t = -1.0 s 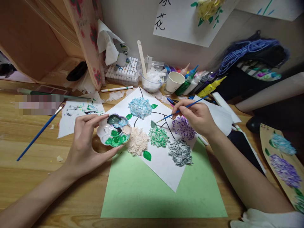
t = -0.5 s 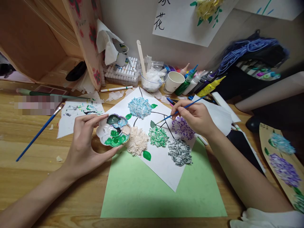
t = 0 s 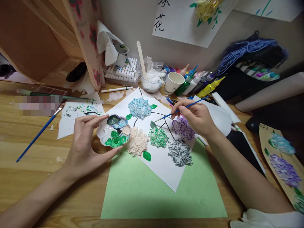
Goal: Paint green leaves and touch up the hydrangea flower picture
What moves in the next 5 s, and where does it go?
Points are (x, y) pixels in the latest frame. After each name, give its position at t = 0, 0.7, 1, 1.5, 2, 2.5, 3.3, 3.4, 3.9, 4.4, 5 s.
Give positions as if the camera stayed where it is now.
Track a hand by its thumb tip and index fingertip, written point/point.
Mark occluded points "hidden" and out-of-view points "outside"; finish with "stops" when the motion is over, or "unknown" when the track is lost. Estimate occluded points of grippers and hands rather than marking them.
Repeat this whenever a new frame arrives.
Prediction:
white flower-shaped paint palette: (114, 131) (113, 131) (113, 131) (114, 132) (114, 131) (114, 131) (146, 148) (150, 148) (152, 148) (106, 120) (67, 127)
thin blue paintbrush: (179, 111) (178, 112) (177, 112) (179, 110) (178, 111) (180, 112) (255, 214) (237, 216) (204, 173) (257, 160) (223, 156)
left hand: (121, 143)/(108, 115) (120, 142)/(110, 116) (120, 142)/(110, 116) (119, 142)/(110, 116) (119, 141)/(111, 115) (118, 141)/(112, 115) (148, 162)/(144, 139) (152, 161)/(148, 138) (154, 161)/(150, 135) (117, 136)/(92, 108) (83, 133)/(57, 113)
right hand: (177, 107)/(173, 117) (174, 109)/(170, 120) (174, 110)/(170, 121) (178, 106)/(172, 115) (176, 109)/(172, 119) (177, 109)/(175, 120) (235, 200)/(219, 188) (225, 208)/(210, 198) (200, 173)/(188, 168) (252, 168)/(239, 160) (216, 161)/(211, 156)

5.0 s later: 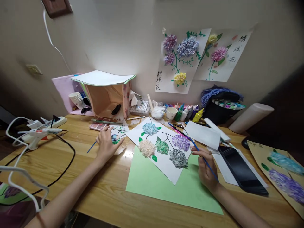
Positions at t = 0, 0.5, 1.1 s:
left hand: (121, 138)/(112, 128) (139, 125)/(138, 122) (138, 126)/(136, 124)

